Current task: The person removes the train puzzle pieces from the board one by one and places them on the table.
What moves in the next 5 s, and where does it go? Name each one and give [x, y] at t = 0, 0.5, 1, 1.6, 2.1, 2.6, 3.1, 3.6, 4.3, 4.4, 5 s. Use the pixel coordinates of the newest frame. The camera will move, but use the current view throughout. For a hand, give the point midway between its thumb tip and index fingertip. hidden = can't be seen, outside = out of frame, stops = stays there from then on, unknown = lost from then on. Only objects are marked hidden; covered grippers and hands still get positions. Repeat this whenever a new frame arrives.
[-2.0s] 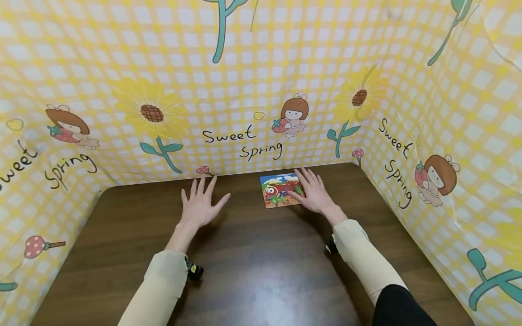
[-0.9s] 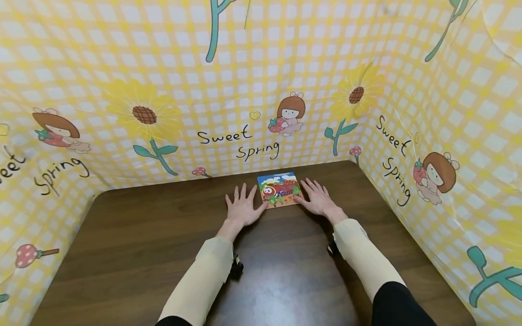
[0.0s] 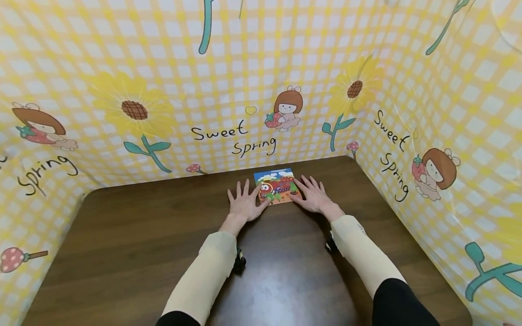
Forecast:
train puzzle board: [276, 187] [268, 193] [255, 204] [241, 215] [236, 220] stops
red and white puzzle piece: [286, 176] [280, 182] [267, 191] [254, 201] [249, 205] stops
blue, white and green puzzle piece: [275, 176] [268, 182] [255, 191] [241, 201] [235, 205] stops
blue, white and yellow corner puzzle piece: [263, 178] [255, 184] [241, 195] [227, 205] [221, 209] stops

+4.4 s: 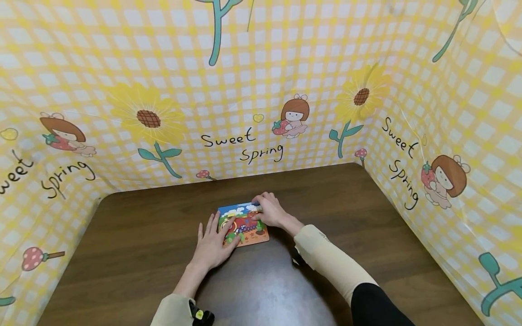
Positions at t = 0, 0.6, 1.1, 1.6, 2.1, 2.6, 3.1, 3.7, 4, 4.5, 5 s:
red and white puzzle piece: [255, 209] [255, 209] [255, 209] [255, 209] [255, 209] [259, 207] [265, 207] [281, 204] [291, 201] [299, 200] [301, 199]
right hand: [243, 209] [244, 210] [244, 209] [242, 211] [246, 208] [249, 206] [256, 206] [273, 203] [283, 200] [291, 199] [292, 199]

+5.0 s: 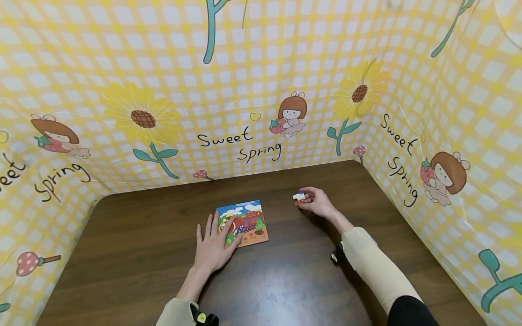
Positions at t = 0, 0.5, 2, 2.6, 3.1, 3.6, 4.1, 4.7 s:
right hand: [291, 198] [294, 198] [271, 200] [246, 208] [239, 210] stops

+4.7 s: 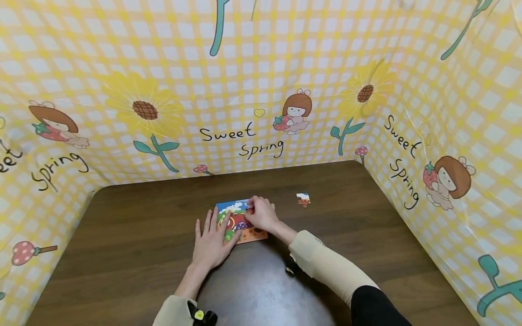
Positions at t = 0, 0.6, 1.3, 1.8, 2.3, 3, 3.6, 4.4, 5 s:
blue, white and green puzzle piece: [241, 206] [241, 206] [240, 205] [239, 204] [239, 204] [251, 202] [270, 200] [285, 198] [287, 199]
right hand: [238, 208] [236, 208] [234, 205] [232, 204] [233, 206] [244, 201] [264, 198] [279, 198] [282, 199]

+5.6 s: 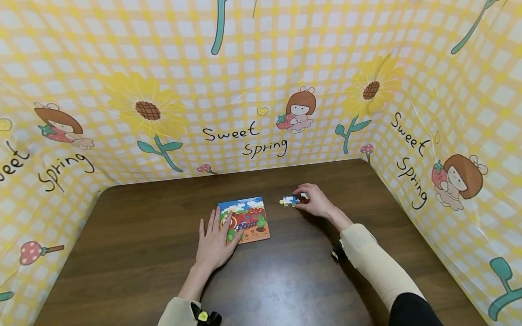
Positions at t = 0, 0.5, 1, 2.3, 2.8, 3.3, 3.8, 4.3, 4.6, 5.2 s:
right hand: [286, 199] [283, 191] [266, 194] [226, 211] [226, 206] stops

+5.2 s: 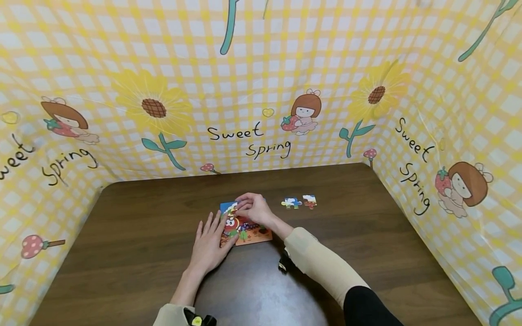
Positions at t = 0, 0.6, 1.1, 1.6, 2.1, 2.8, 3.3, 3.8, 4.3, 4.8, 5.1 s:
blue, white and yellow corner puzzle piece: [232, 207] [232, 208] [232, 208] [233, 207] [252, 203] [274, 202] stops
right hand: [227, 206] [228, 206] [227, 207] [228, 206] [247, 201] [267, 200] [268, 201] [269, 202] [268, 200] [252, 218] [247, 222]

